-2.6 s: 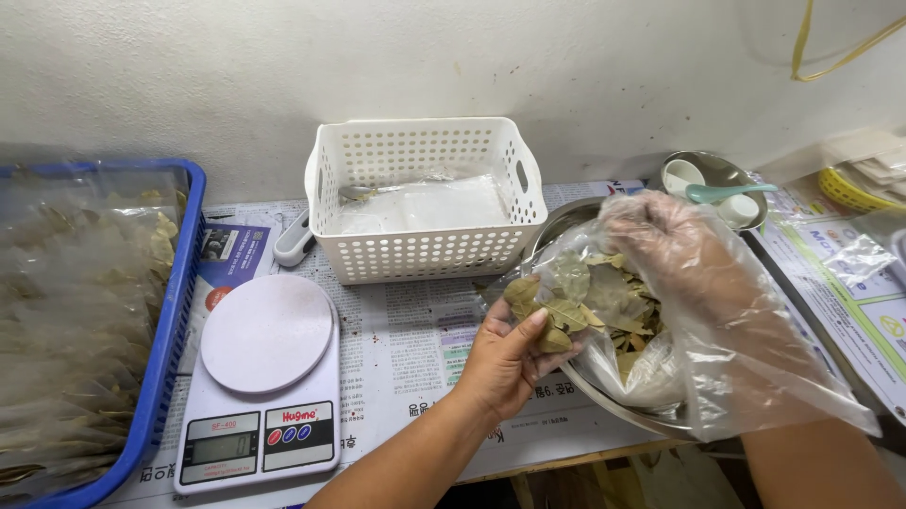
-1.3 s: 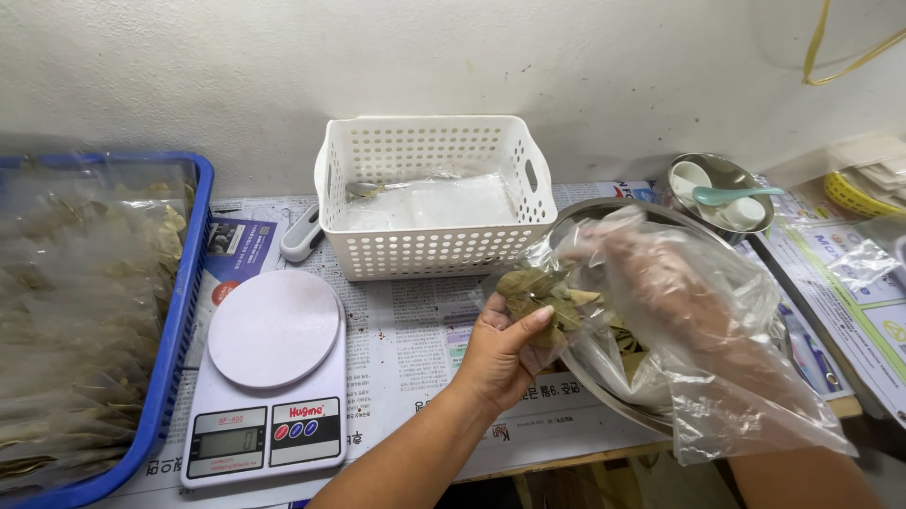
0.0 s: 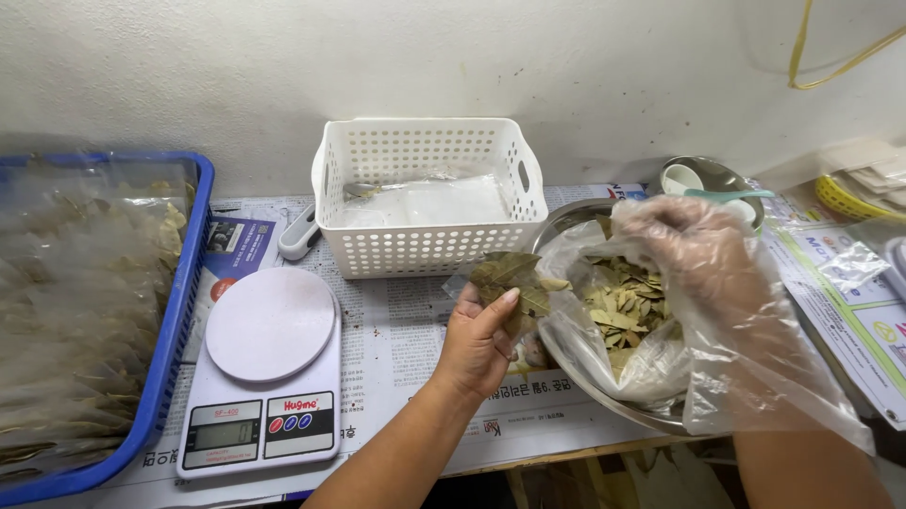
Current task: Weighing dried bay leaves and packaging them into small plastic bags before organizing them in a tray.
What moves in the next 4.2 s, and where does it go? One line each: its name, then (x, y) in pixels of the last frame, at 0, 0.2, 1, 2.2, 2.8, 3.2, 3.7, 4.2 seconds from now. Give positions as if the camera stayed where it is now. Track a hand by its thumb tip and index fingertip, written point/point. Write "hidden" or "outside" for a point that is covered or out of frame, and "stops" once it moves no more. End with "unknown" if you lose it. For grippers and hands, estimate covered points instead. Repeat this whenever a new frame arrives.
small clear plastic bag of bay leaves: (510, 287) (517, 291) (516, 304) (544, 312) (541, 311) (547, 307) (551, 301) (466, 316)
small bunch of dried bay leaves: hidden hidden (613, 294) (616, 281) (589, 302) hidden hidden hidden
left hand: (515, 296)/(500, 271) (523, 303)/(511, 274) (529, 313)/(511, 280) (550, 335)/(539, 298) (544, 327)/(528, 296) (551, 327)/(532, 295) (543, 319)/(524, 288) (455, 329)/(465, 292)
right hand: (618, 226)/(616, 238) (597, 251)/(602, 261) (576, 285)/(607, 321) (636, 293)/(620, 264) (625, 272)/(613, 273) (643, 279)/(639, 265) (638, 296)/(629, 276) (547, 303)/(549, 279)

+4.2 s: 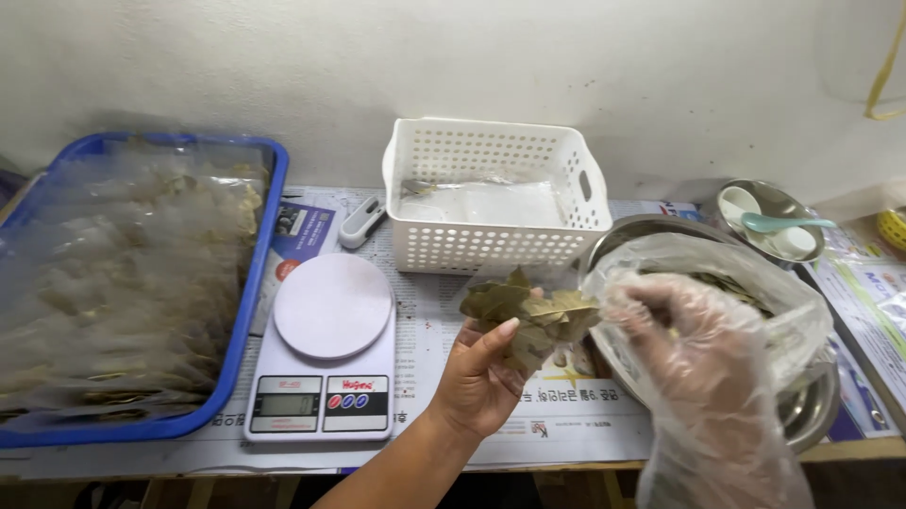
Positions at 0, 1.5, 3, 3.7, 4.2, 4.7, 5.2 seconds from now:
small clear plastic bag of bay leaves: (529, 314) (320, 301) (301, 358) (170, 147) (161, 167) (197, 202) (215, 205)
left hand: (517, 326)/(525, 291) (201, 438)/(194, 422) (335, 372)/(254, 321) (182, 221)/(173, 186) (212, 297)/(226, 261) (196, 266)/(206, 237) (253, 228)/(239, 187)
right hand: (621, 306)/(619, 284) (365, 252)/(348, 208) (343, 325)/(336, 274) (240, 120)/(236, 125) (227, 135)/(222, 138) (240, 211)/(226, 209) (333, 232)/(315, 202)

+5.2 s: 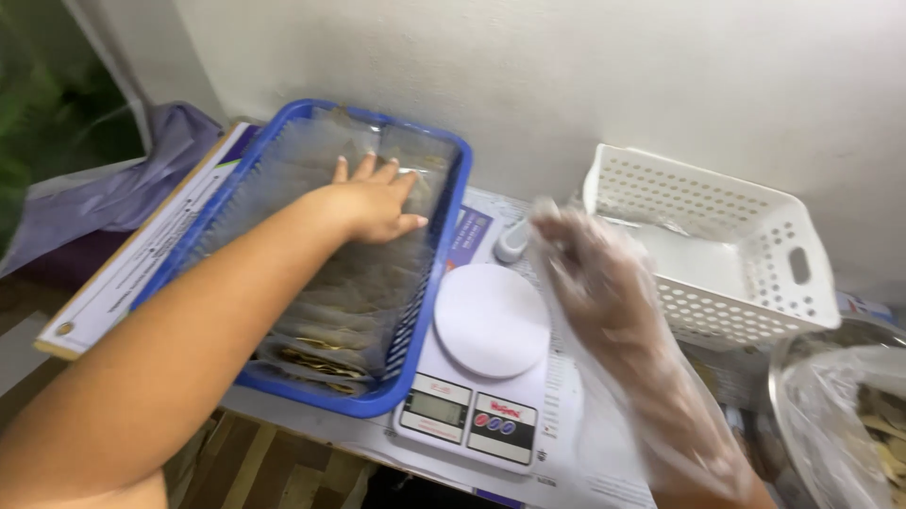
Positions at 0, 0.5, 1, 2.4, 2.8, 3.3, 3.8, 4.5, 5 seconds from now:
small clear plastic bag of bay leaves: hidden hidden hidden (762, 229) (794, 392) (738, 418) (755, 389) (802, 379) (805, 392)
left hand: (425, 219)/(414, 174) (587, 357)/(585, 355) (761, 346)/(786, 356) (790, 223)/(777, 224) (832, 370)/(829, 364) (710, 396)/(690, 403) (713, 371)/(705, 377) (766, 366)/(743, 377) (769, 374)/(744, 376)
right hand: (545, 257)/(532, 222) (656, 389)/(676, 355) (650, 459)/(652, 427) outside (902, 424)/(872, 398) (795, 440)/(784, 463) (876, 419)/(898, 444) (817, 415)/(827, 423) (809, 418)/(817, 409)

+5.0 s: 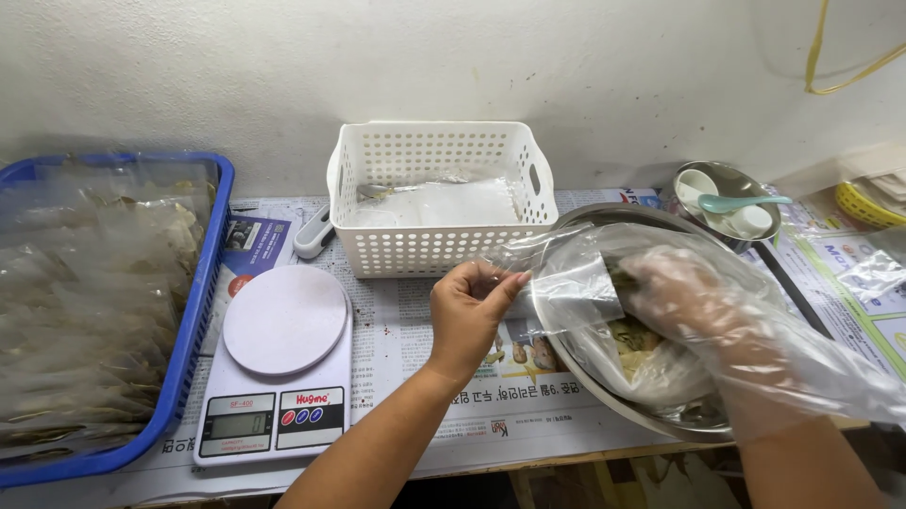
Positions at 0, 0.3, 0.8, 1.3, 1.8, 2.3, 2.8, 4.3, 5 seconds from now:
small clear plastic bag of bay leaves: (563, 279) (592, 272) (598, 278) (601, 273) (604, 280) (567, 267) (540, 301) (555, 322) (558, 324)
handful of dried bay leaves: (623, 283) (685, 245) (697, 249) (686, 250) (622, 285) (579, 268) hidden hidden hidden
handful of dried bay leaves: hidden hidden hidden hidden hidden hidden hidden (660, 264) (618, 278)
left hand: (531, 274)/(517, 283) (555, 269)/(537, 290) (566, 273)/(543, 292) (569, 270)/(546, 289) (574, 269)/(564, 261) (528, 268)/(545, 259) (535, 307)/(526, 274) (558, 342)/(541, 296) (558, 340)/(544, 302)
right hand: (619, 300)/(630, 290) (660, 264)/(668, 249) (694, 241)/(694, 212) (709, 220)/(716, 212) (630, 247)/(625, 246) (633, 258)/(609, 238) (598, 250)/(582, 277) (670, 272)/(674, 277) (633, 295)/(644, 287)

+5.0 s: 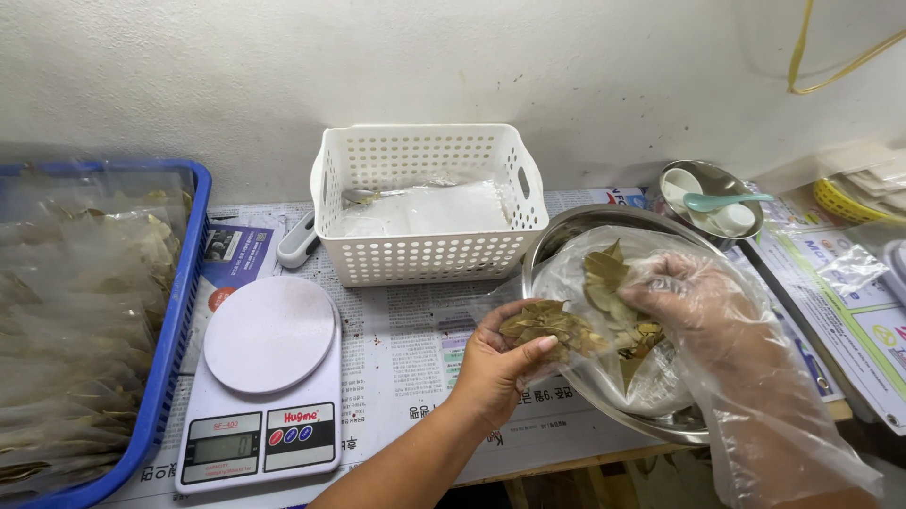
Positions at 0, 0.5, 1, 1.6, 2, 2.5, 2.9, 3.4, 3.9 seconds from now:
small clear plastic bag of bay leaves: (549, 327) (557, 325) (547, 319) (553, 329) (557, 328) (552, 328) (531, 312) stops
handful of dried bay leaves: (609, 280) (571, 301) hidden hidden hidden hidden hidden hidden hidden
left hand: (550, 343)/(535, 304) (559, 352)/(538, 304) (552, 344)/(539, 302) (568, 360)/(582, 331) (551, 337)/(564, 312) (546, 331)/(548, 310) (523, 312)/(519, 293) (505, 304)/(509, 295) (511, 307)/(510, 302)
right hand: (624, 296)/(635, 288) (608, 298)/(601, 307) (610, 321)/(599, 309) (592, 355)/(565, 320) (615, 354)/(593, 330) (616, 310)/(598, 294) (646, 268)/(636, 280) (615, 305)/(620, 308) (620, 292)/(640, 267)

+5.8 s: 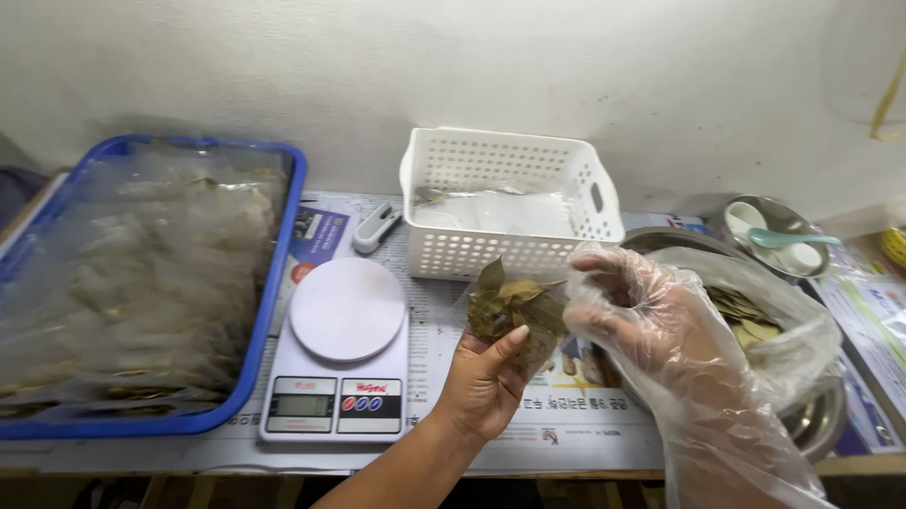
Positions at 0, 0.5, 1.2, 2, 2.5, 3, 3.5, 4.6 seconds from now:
small clear plastic bag of bay leaves: (515, 314) (361, 292) (305, 296) (304, 290) (176, 365) (90, 231) (151, 147) (229, 194)
left hand: (524, 332)/(510, 295) (282, 398)/(215, 357) (201, 429)/(167, 416) (420, 387)/(369, 309) (385, 377)/(279, 311) (237, 289)/(199, 216) (298, 229)/(286, 213) (278, 206)/(272, 170)
right hand: (578, 316)/(576, 265) (417, 267)/(425, 261) (437, 260)/(451, 272) (385, 282)/(398, 287) (395, 331)/(388, 321) (316, 204)/(321, 224) (290, 141)/(279, 148) (406, 280)/(397, 262)

